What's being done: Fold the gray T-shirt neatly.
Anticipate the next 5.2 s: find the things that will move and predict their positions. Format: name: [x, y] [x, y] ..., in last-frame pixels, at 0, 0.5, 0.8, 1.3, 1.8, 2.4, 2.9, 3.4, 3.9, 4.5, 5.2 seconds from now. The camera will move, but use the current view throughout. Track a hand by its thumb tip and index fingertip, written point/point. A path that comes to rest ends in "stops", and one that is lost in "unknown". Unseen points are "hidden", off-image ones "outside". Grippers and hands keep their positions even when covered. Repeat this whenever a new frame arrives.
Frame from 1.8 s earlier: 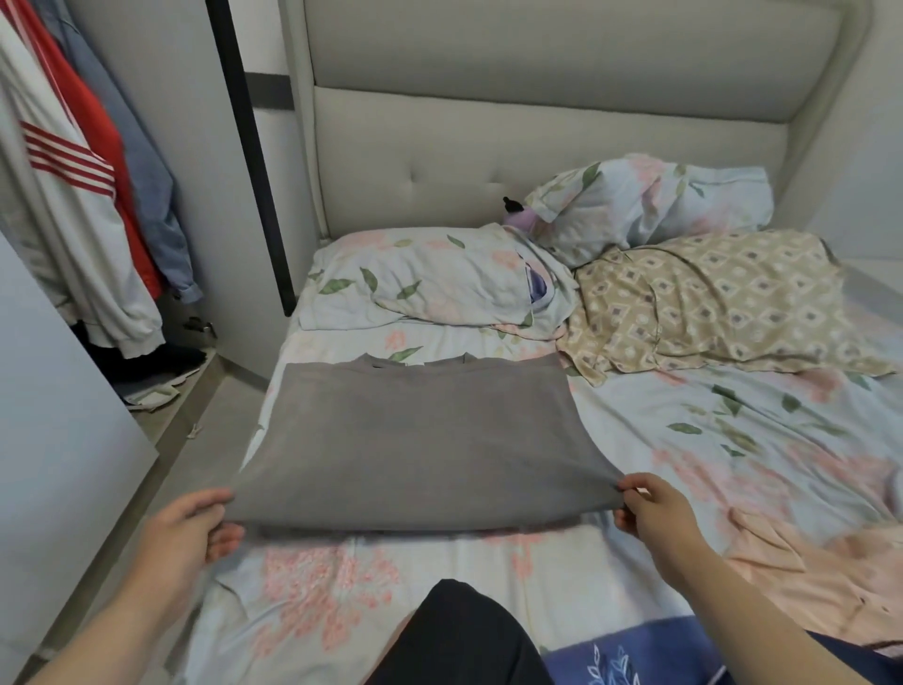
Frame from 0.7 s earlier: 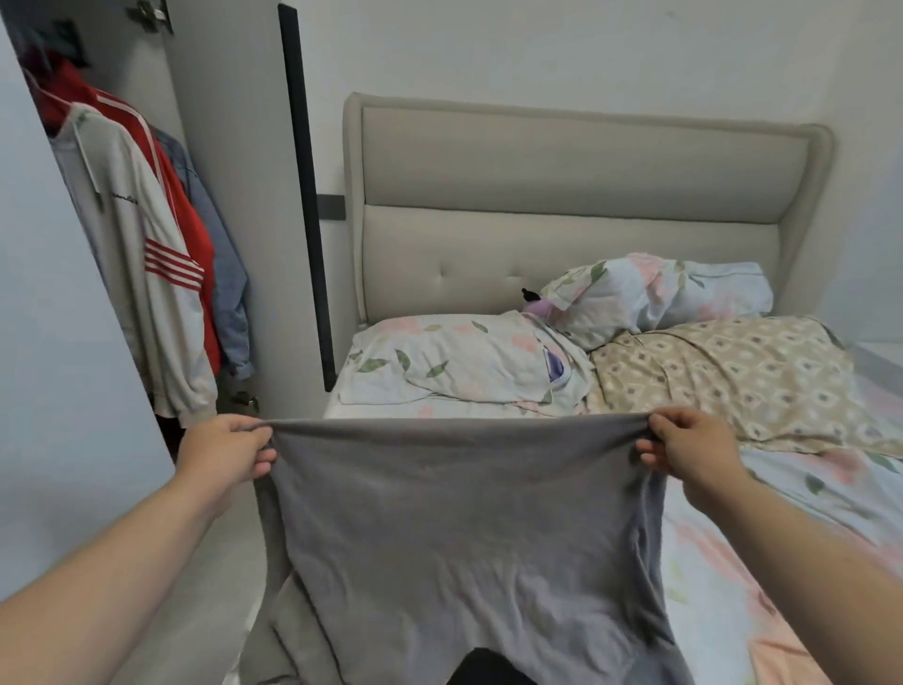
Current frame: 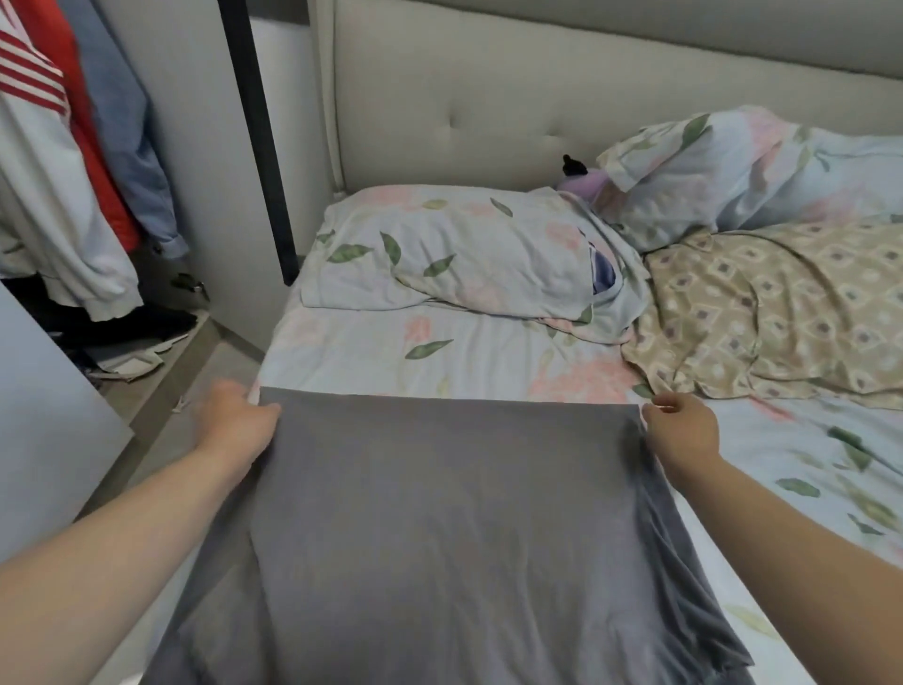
gray T-shirt: [451, 544] [448, 567] [449, 552] [453, 557] [449, 560] [429, 495] [447, 484] [431, 533] [319, 554] [314, 542] [302, 567]
left hand: [276, 406]/[264, 411] [285, 415]/[295, 405] [294, 399]/[295, 392] [250, 588]/[249, 585] [229, 606]/[219, 551] [656, 475]/[637, 500] [632, 484]/[625, 485] [573, 450]/[576, 438] [342, 388]/[358, 384] [227, 456]/[249, 453] outside
right hand: [650, 409]/[645, 408] [624, 423]/[627, 425] [619, 406]/[620, 413] [660, 572]/[669, 586] [669, 595]/[712, 614] [685, 589]/[702, 647] [677, 589]/[706, 648] [659, 597]/[666, 622] [314, 538]/[318, 556] [150, 625]/[171, 614] [398, 642]/[427, 668]

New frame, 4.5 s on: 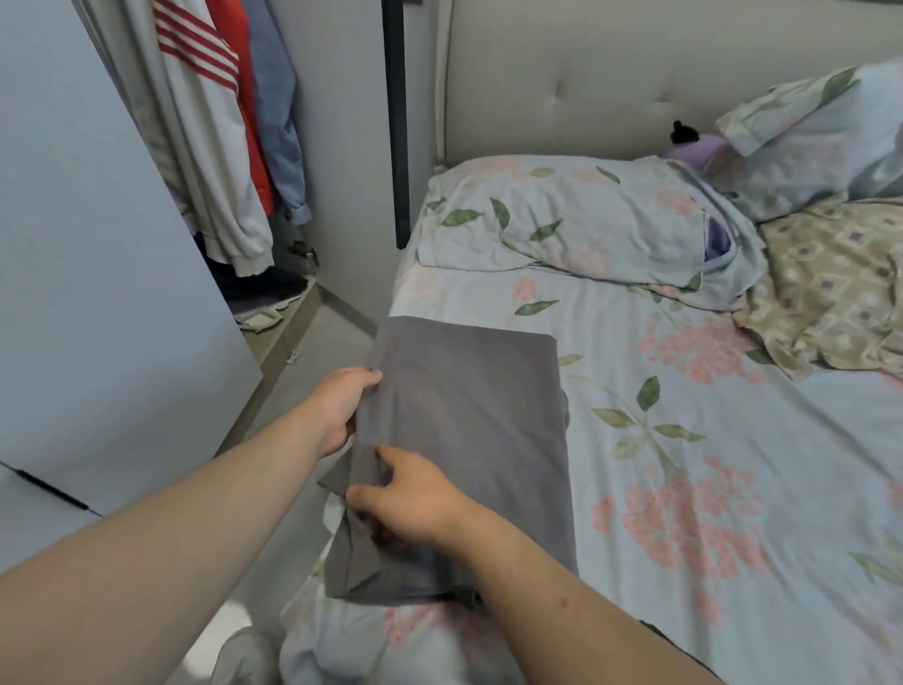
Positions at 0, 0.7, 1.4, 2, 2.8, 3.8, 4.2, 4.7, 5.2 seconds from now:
gray T-shirt: [459, 452] [457, 466] [457, 465] [452, 447] [455, 430] [470, 581] [466, 536] [466, 516] [469, 525]
left hand: [381, 378]/[398, 378] [359, 545]/[362, 545] [382, 545]/[382, 527] [322, 531]/[344, 483] [338, 471]/[338, 478] [320, 516]/[336, 518] [350, 462]/[363, 476] [367, 449]/[364, 474] [330, 539]/[334, 555]
right hand: [348, 491]/[358, 488] [539, 536]/[559, 565] [546, 570]/[555, 565] [582, 494]/[552, 493] [571, 457]/[563, 473] [614, 527]/[614, 565] [584, 470]/[587, 516] [565, 449]/[573, 498] [598, 510]/[589, 546]

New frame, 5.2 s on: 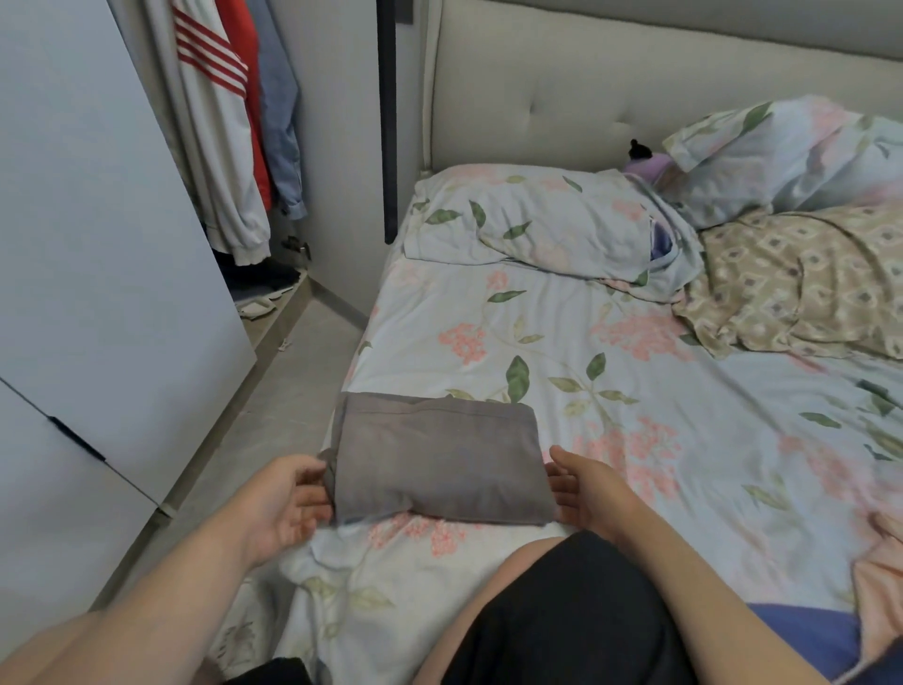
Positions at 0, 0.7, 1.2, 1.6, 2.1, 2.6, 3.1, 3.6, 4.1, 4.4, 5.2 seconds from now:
gray T-shirt: [440, 459] [439, 459] [439, 464] [442, 456] [440, 457] [442, 479] [442, 474] [418, 388] [410, 370] [320, 231] outside
left hand: [327, 466]/[330, 478] [373, 480]/[367, 473] [360, 445]/[344, 463] [366, 419]/[358, 411] [361, 432]/[348, 458] [372, 480]/[372, 478] [374, 485]/[377, 465] [363, 385]/[351, 373] [360, 366]/[358, 360] [253, 224]/[254, 215] outside
right hand: [546, 450]/[537, 479] [517, 492]/[512, 489] [525, 468]/[532, 495] [531, 421]/[533, 436] [526, 420]/[547, 449] [523, 481]/[520, 473] [518, 465]/[517, 439] [487, 388]/[484, 363] [480, 362]/[480, 345] [416, 243]/[406, 219] outside

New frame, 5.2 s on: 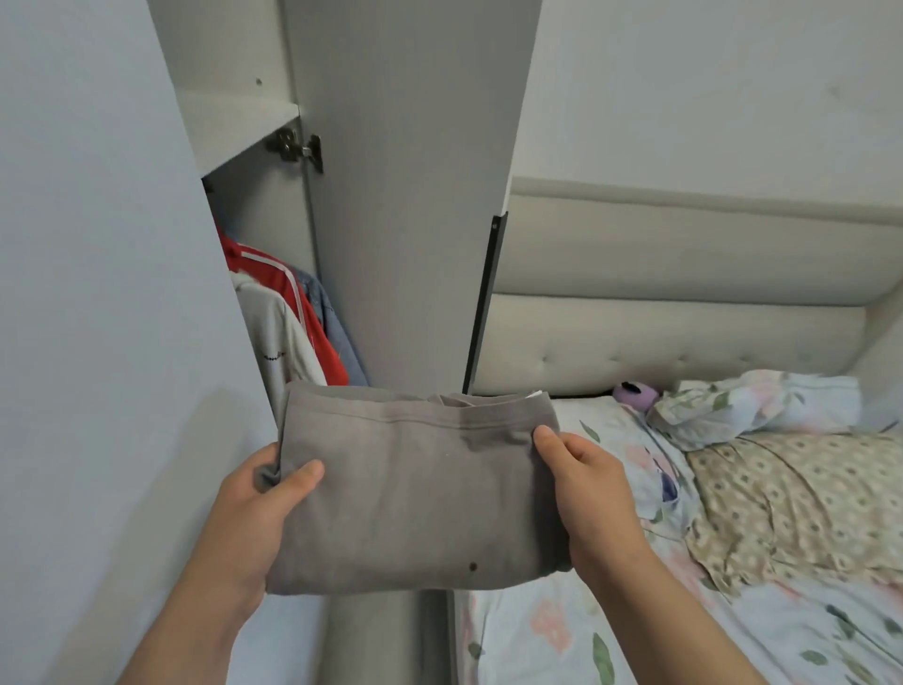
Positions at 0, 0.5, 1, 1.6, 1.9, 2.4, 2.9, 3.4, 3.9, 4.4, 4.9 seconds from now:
gray T-shirt: [416, 490] [393, 401] [365, 210] [321, 84] [262, 37] [200, 71] [201, 68] [193, 80] [173, 73] [205, 81] [205, 81]
left hand: [318, 466]/[328, 455] [302, 367]/[302, 371] [287, 199]/[289, 197] [276, 72]/[265, 71] [211, 42]/[195, 24] [162, 67]/[85, 41] [228, 85]/[135, 38] [217, 97]/[133, 75] [216, 92]/[139, 79] [316, 161]/[292, 139] [341, 237]/[329, 209]
right hand: [540, 425]/[542, 470] [498, 340]/[493, 369] [440, 176]/[435, 188] [394, 74]/[385, 74] [328, 12]/[321, 20] [245, 21]/[252, 49] [232, 55]/[220, 64] [235, 74]/[219, 92] [216, 70]/[215, 85] [303, 158]/[290, 117] [372, 248]/[372, 202]

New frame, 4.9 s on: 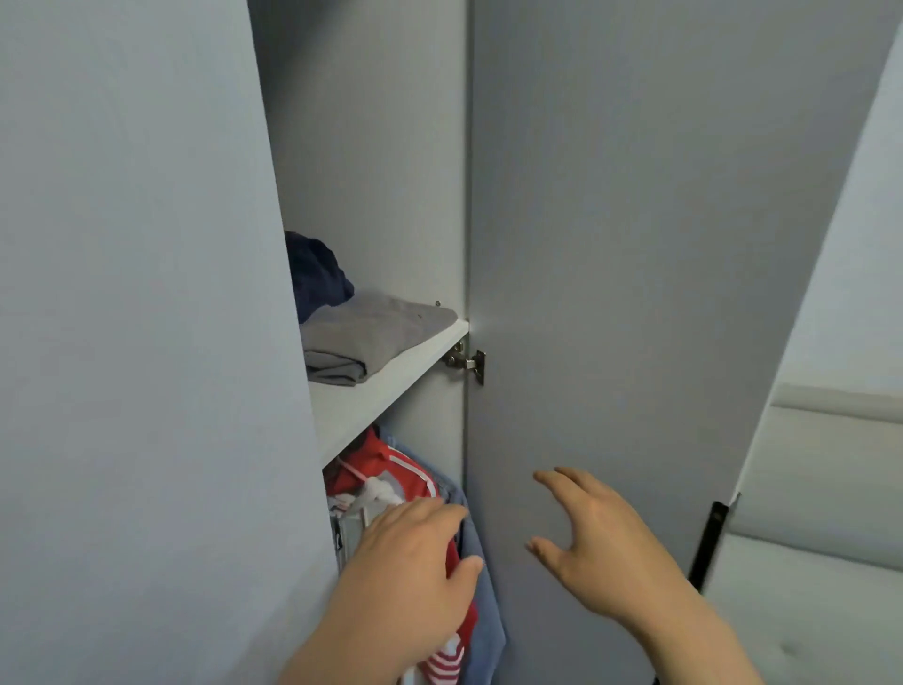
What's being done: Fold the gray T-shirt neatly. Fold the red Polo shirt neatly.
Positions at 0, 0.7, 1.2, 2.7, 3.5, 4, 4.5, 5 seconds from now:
left hand: [481, 543]/[474, 489] outside/[610, 640] outside unknown
right hand: [524, 537]/[532, 463] outside outside unknown

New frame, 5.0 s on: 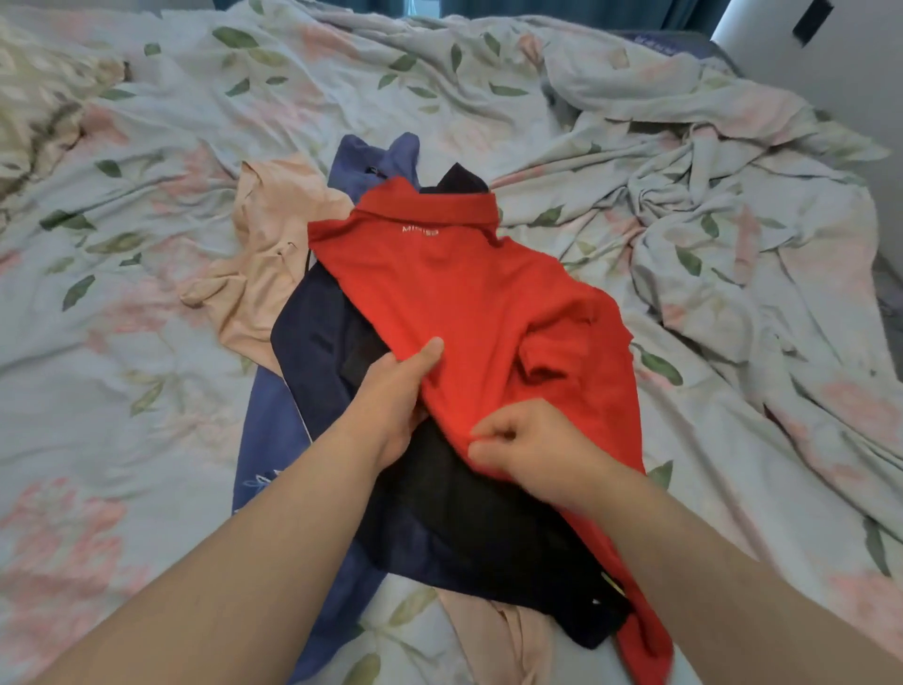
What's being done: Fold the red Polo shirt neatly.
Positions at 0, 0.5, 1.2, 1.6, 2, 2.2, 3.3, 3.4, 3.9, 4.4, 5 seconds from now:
red polo shirt: [494, 339] [475, 539] [406, 595] outside hidden hidden hidden hidden hidden hidden outside
left hand: [441, 341]/[447, 345] [372, 469]/[367, 441] [263, 617]/[299, 555] outside unknown
right hand: [468, 453]/[466, 456] [453, 480]/[439, 473] [343, 583]/[286, 597] [145, 599]/outside unknown

